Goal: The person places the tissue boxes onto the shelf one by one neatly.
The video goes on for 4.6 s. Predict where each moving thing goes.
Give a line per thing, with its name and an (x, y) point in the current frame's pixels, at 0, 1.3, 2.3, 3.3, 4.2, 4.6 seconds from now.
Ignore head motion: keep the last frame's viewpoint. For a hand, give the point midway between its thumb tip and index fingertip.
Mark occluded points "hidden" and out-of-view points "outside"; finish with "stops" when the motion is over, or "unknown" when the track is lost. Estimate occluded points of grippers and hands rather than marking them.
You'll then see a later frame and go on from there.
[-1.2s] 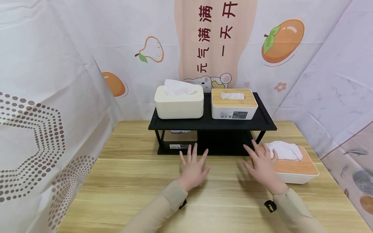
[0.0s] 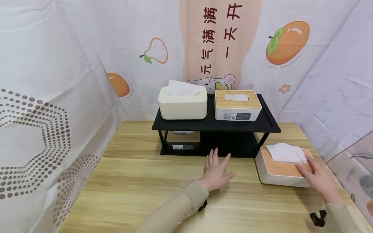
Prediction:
white tissue box with orange-brown wooden lid: (286, 165) (273, 166) (260, 166) (247, 161) (231, 154) (232, 152)
left hand: (232, 164) (257, 172) (245, 172) (231, 169) (216, 162) (216, 159)
right hand: (304, 160) (291, 163) (276, 166) (261, 168) (245, 159) (246, 158)

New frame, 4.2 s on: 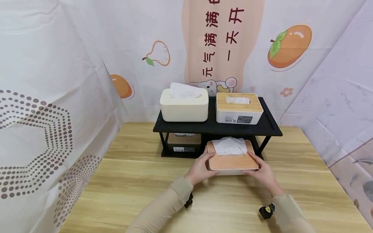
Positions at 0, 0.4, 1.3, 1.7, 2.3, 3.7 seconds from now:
white tissue box with orange-brown wooden lid: (232, 157) (233, 155) (232, 149) (232, 149) (233, 148) (233, 143)
left hand: (217, 164) (217, 162) (217, 149) (217, 149) (228, 168) unknown
right hand: (245, 162) (247, 161) (247, 151) (248, 152) (248, 153) (238, 159)

